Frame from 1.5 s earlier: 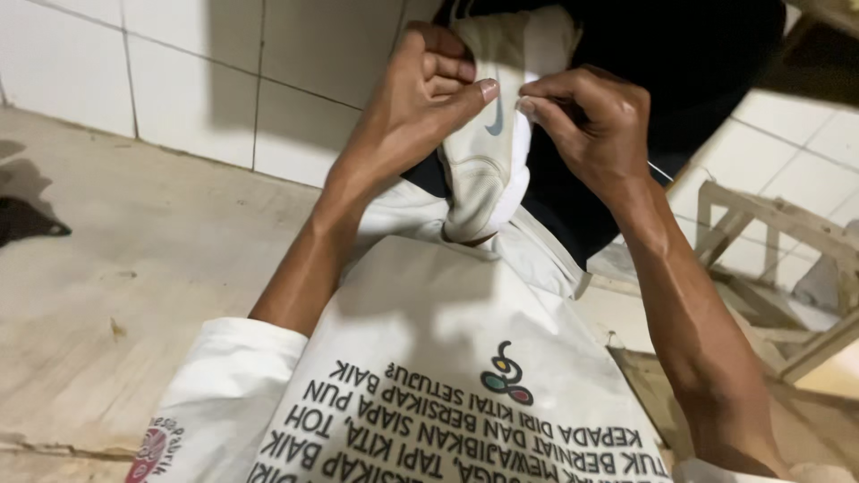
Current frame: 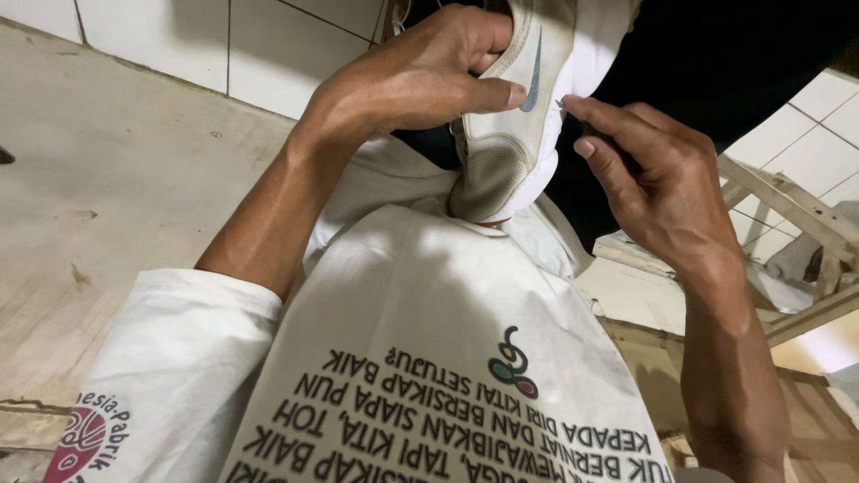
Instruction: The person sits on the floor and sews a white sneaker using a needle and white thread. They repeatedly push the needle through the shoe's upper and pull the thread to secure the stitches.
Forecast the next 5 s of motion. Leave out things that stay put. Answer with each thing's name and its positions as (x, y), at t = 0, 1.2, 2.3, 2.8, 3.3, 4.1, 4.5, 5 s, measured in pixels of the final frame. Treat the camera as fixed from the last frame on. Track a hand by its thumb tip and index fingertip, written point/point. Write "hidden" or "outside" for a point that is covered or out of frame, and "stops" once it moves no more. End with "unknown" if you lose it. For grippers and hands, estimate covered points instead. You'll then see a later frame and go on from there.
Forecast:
white sneaker: (530, 94) (526, 83) (469, 161) (474, 144) (476, 148) (476, 157) (474, 156) (481, 158)
sewing needle (stitching awl): (569, 107) (585, 98) hidden (509, 155) (495, 154) (509, 167) stops
white thread: hidden hidden hidden hidden (622, 182) (416, 113) (434, 129) hidden
left hand: (525, 95)/(549, 96) (529, 108)/(478, 87) (462, 160)/(457, 165) (462, 153)/(465, 155) (466, 156)/(467, 160) (393, 103)/(383, 96) (438, 96)/(439, 102) (459, 149)/(477, 153)
right hand: (581, 142)/(570, 100) (598, 125)/(587, 120) (490, 172)/(495, 164) (511, 171)/(508, 156) (504, 170)/(511, 169) (508, 177)/(514, 165) (506, 177)/(515, 163) (514, 175)/(519, 159)

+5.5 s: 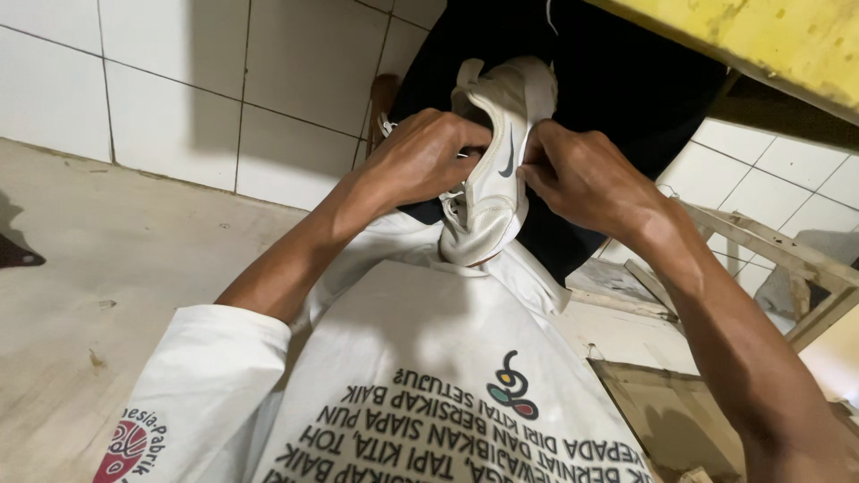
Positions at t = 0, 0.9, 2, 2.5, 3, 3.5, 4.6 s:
white sneaker: (497, 160) (509, 153) (504, 145) (501, 147) (508, 145) (510, 143) (499, 148)
sewing needle (stitching awl): (536, 165) (555, 159) (535, 157) (564, 156) (576, 156) hidden hidden
white thread: hidden (469, 150) (529, 156) (549, 154) (554, 151) (545, 162) (628, 211)
left hand: (475, 161)/(490, 164) (484, 157)/(486, 167) (518, 135)/(455, 151) (516, 139)/(441, 146) (522, 138)/(453, 145) (525, 137)/(455, 145) (509, 139)/(440, 148)
right hand: (531, 173)/(529, 165) (538, 170)/(558, 145) (545, 171)/(536, 186) (580, 158)/(564, 165) (582, 165)/(592, 166) (551, 178)/(556, 177) unknown

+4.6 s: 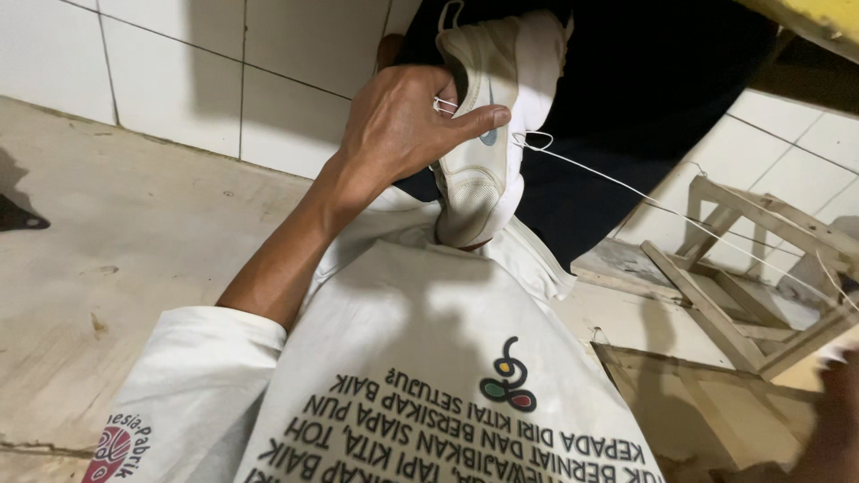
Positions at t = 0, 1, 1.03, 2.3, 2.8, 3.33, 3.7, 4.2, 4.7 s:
white sneaker: (493, 122) (509, 109) (510, 109) (501, 122) (526, 153) (525, 117) (514, 118) (513, 112) (523, 127)
white thread: (631, 188) (555, 126) (556, 125) (543, 95) (568, 137) (566, 99) (551, 91) (619, 111) (632, 99)
left hand: (504, 111)/(430, 123) (523, 93)/(452, 100) (525, 94)/(453, 101) (428, 4)/(411, 11) (460, 44)/(463, 50) (464, 56)/(469, 37) (521, 80)/(493, 69) (504, 116)/(465, 104) (511, 149)/(520, 143)

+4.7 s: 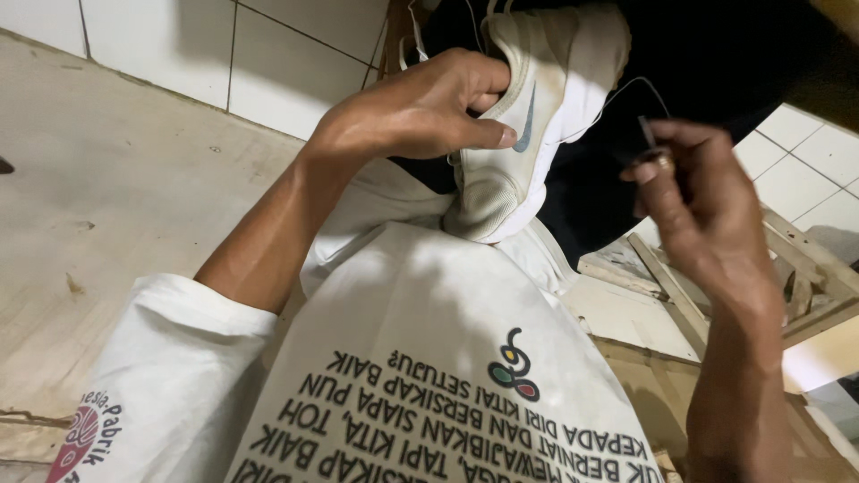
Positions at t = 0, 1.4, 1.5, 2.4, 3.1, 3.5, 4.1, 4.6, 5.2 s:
white sneaker: (526, 121) (525, 131) (526, 132) (525, 131) (520, 151) (519, 153) (507, 131) (507, 124) (500, 120)
sewing needle (stitching awl): (650, 138) (558, 154) (557, 153) (567, 154) (546, 164) (542, 154) (536, 138) (536, 130) (539, 117)
white thread: (636, 81) (636, 81) (636, 81) (636, 81) (636, 81) (636, 81) (459, 134) (452, 118) (456, 60)
left hand: (514, 142)/(522, 137) (520, 148)/(475, 133) (520, 147)/(481, 138) (517, 154)/(475, 128) (510, 174)/(489, 157) (513, 171)/(483, 152) (476, 165)/(425, 143) (445, 105)/(438, 101) (444, 44)/(444, 47)
right hand: (646, 167)/(651, 131) (581, 182)/(564, 148) (581, 181)/(563, 148) (583, 180)/(582, 165) (565, 182)/(559, 179) (547, 181)/(547, 173) (540, 143)/(546, 136) (541, 136)/(541, 121) (544, 135)/(540, 116)

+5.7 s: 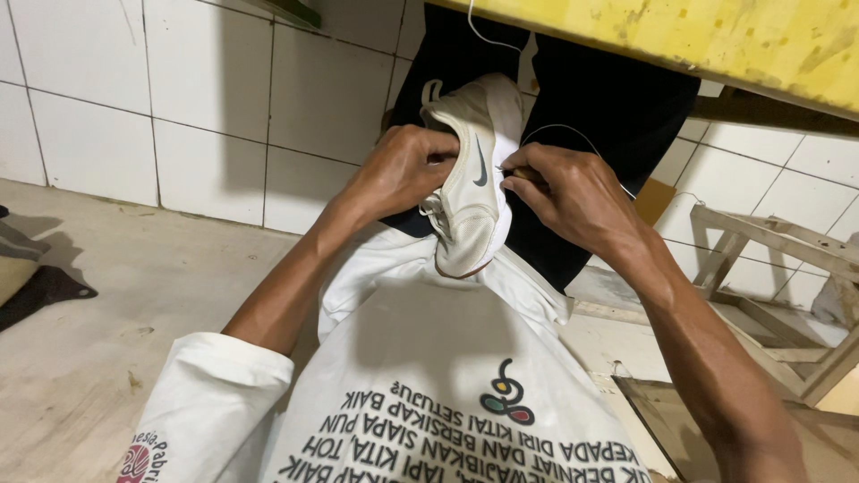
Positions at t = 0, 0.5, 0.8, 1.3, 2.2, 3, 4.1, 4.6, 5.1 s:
white sneaker: (475, 174) (474, 172) (478, 172) (481, 164) (481, 170) (478, 167) (476, 169) (471, 167) (446, 170)
sewing needle (stitching awl): (506, 169) (502, 168) hidden hidden (517, 163) (528, 150) hidden hidden hidden
white thread: (558, 127) (553, 127) (553, 125) (544, 118) (510, 158) (507, 154) (506, 170) (598, 168) (562, 175)
left hand: (459, 165)/(474, 160) (460, 172)/(470, 161) (459, 170)/(466, 170) (471, 165)/(472, 172) (461, 135)/(453, 155) (482, 157)/(441, 178) (482, 155)/(440, 178) (476, 155)/(423, 177) (450, 154)/(381, 166)
right hand: (510, 182)/(502, 167) (510, 180)/(505, 167) (512, 175)/(511, 166) (516, 163)/(528, 152) (515, 171)/(527, 175) (541, 154)/(530, 167) (525, 177)/(519, 173) (740, 172)/(726, 195) unknown

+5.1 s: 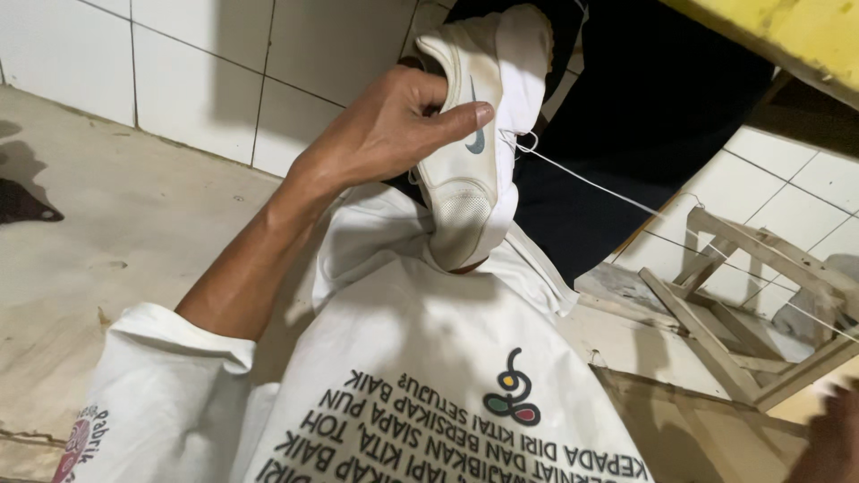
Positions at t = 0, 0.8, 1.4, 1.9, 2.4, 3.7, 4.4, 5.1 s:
white sneaker: (481, 134) (488, 155) (481, 152) (514, 158) (505, 174) (504, 167) (556, 202) (555, 168)
sewing needle (stitching awl): hidden hidden hidden hidden hidden hidden (690, 241) (631, 181)
white thread: (602, 158) (535, 163) (520, 130) (559, 118) (553, 140) (599, 176) (644, 174) (673, 153)
left hand: (487, 115)/(406, 119) (501, 130)/(429, 130) (493, 113)/(442, 136) (488, 20)/(466, 54) (484, 96)/(483, 104) (516, 148)/(509, 152) (572, 190)/(565, 175) (557, 167)/(551, 154)

